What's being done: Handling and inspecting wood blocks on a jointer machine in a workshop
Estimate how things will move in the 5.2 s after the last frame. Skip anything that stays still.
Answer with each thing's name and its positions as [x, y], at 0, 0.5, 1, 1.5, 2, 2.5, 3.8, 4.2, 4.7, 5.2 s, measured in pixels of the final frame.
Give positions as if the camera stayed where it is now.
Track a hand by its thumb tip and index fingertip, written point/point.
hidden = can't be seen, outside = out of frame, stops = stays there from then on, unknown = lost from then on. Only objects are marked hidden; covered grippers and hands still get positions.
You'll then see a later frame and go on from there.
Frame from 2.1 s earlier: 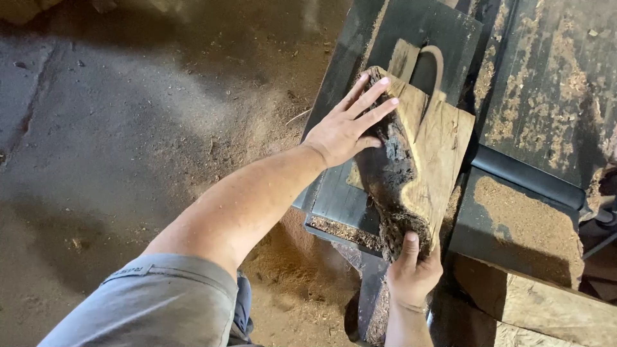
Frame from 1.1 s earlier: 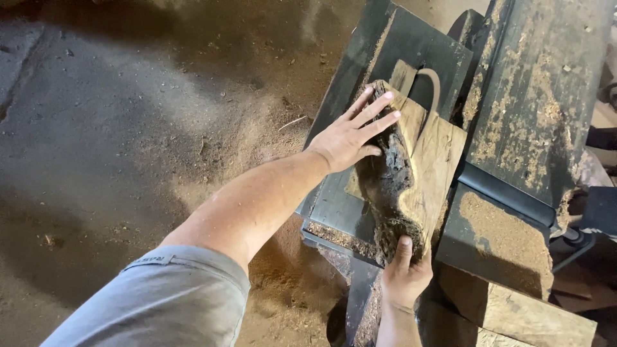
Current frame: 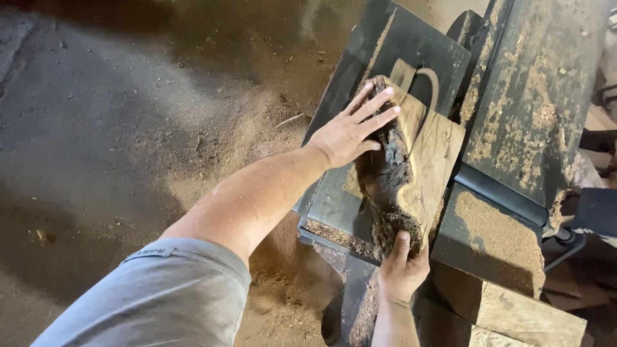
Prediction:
small wood block with dark bark end: [412, 173] [413, 171] [417, 176] [417, 176] [419, 175] [418, 174] [425, 175] [410, 209] [387, 265] [385, 293]
left hand: [376, 146]/[398, 107] [379, 143]/[402, 104] [327, 173]/[315, 139] [324, 172]/[314, 140] [319, 168]/[311, 139] [317, 168]/[310, 140] [314, 168]/[309, 140] [311, 158]/[306, 135] [319, 169]/[313, 138] [379, 279]/[376, 272]
right hand: [403, 234]/[416, 230] [403, 231]/[415, 225] [408, 232]/[424, 228] [410, 233]/[425, 227] [409, 234]/[425, 228] [410, 230]/[424, 226] [415, 217]/[430, 213] [399, 260]/[406, 252] [385, 330]/[378, 316] outside

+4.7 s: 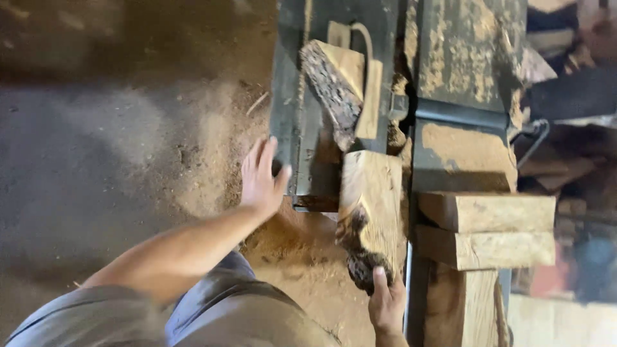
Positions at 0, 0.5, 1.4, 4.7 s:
small wood block with dark bark end: [371, 217] [368, 245] outside [523, 332]
wedge-shaped bark offcut: [335, 87] [335, 87] [335, 87] [329, 143]
left hand: [287, 163]/[274, 138] [361, 234]/[363, 226] outside [314, 141]/[321, 119]
right hand: [381, 267]/[376, 258] [363, 299]/[373, 287] outside unknown

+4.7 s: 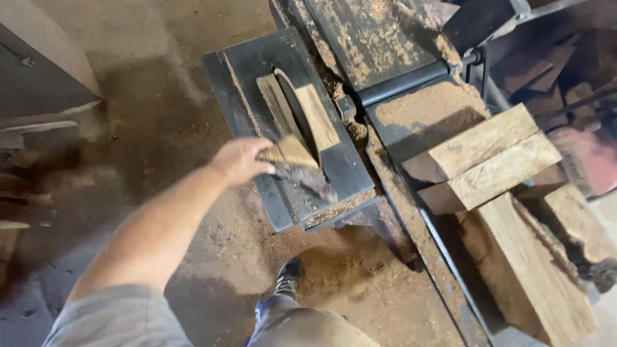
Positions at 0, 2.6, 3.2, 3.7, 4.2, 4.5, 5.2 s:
wedge-shaped bark offcut: [294, 164] outside hidden hidden hidden hidden hidden
wide wood slab with bark edge: [528, 270] [528, 270] [528, 270] [528, 270] [516, 254] [526, 261] [529, 306]

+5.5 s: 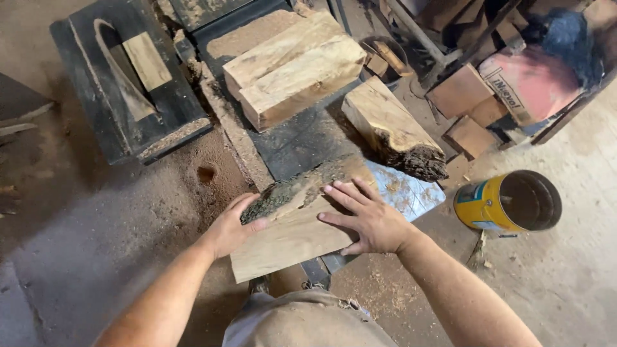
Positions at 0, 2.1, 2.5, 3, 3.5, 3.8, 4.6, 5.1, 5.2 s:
wide wood slab with bark edge: [299, 217] [194, 221] [165, 179] [176, 168] [167, 157] [171, 158] [168, 149] [167, 145] [167, 144]
left hand: [267, 224]/[259, 200] [105, 202]/[130, 214] [88, 168]/[113, 186] [103, 150]/[121, 172] [78, 105]/[73, 104] [81, 94]/[87, 100] [87, 85]/[94, 92] [91, 83]/[98, 89] [92, 81]/[99, 91]
right hand: [338, 258]/[319, 217] [201, 267]/[215, 243] [167, 186]/[190, 176] [213, 176]/[218, 181] [204, 165]/[214, 172] [210, 169]/[220, 173] [205, 158]/[214, 162] [212, 159]/[218, 162] [212, 159]/[217, 161]

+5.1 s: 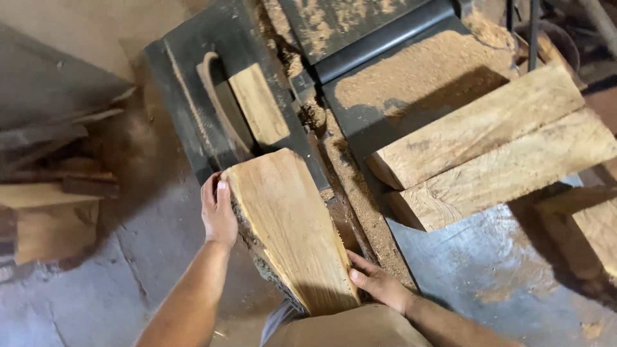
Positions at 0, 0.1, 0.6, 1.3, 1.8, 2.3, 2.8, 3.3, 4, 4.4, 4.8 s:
wide wood slab with bark edge: [289, 229] [290, 228] [288, 224] [288, 217] [287, 215] [286, 211] [285, 207] [283, 204] [281, 199] [280, 197] [278, 194]
left hand: [220, 183]/[220, 174] [221, 181]/[220, 173] [222, 177]/[222, 170] [221, 171]/[223, 165] [220, 169]/[221, 162] [218, 166]/[220, 159] [218, 162]/[220, 157] [215, 158]/[218, 154] [213, 154]/[215, 149] [212, 151]/[214, 148] [210, 148]/[213, 143]
right hand: [352, 273]/[346, 252] [352, 273]/[344, 251] [351, 268]/[343, 248] [347, 261]/[333, 246] [345, 258]/[332, 244] [345, 252]/[330, 241] [345, 251]/[329, 240] [343, 248]/[328, 235] [340, 240]/[325, 229] [340, 238]/[325, 228] [339, 233]/[323, 224]

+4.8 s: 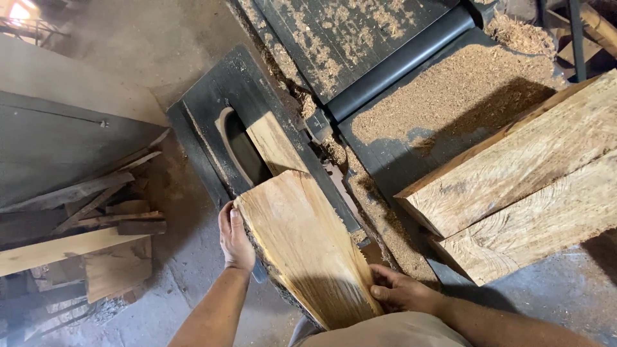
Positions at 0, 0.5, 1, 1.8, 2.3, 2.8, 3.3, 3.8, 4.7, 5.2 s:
wide wood slab with bark edge: [305, 248] [305, 246] [299, 247] [298, 244] [299, 241] [298, 236] [285, 247] [266, 266] [259, 270] [261, 296]
left hand: [232, 212]/[235, 202] [230, 211]/[230, 201] [225, 209]/[229, 200] [221, 205]/[226, 196] [218, 203]/[225, 194] [215, 199]/[223, 191] [206, 204]/[216, 194] [202, 211]/[213, 200] [213, 268]/[205, 236] [237, 305]/[229, 272]
right hand: [373, 289]/[356, 271] [371, 287]/[358, 271] [367, 283]/[353, 270] [367, 276]/[352, 265] [370, 274]/[359, 260] [371, 263]/[365, 255] [346, 272]/[352, 261] [308, 322]/[328, 270] [322, 300]/[333, 271] [313, 338]/[321, 298]

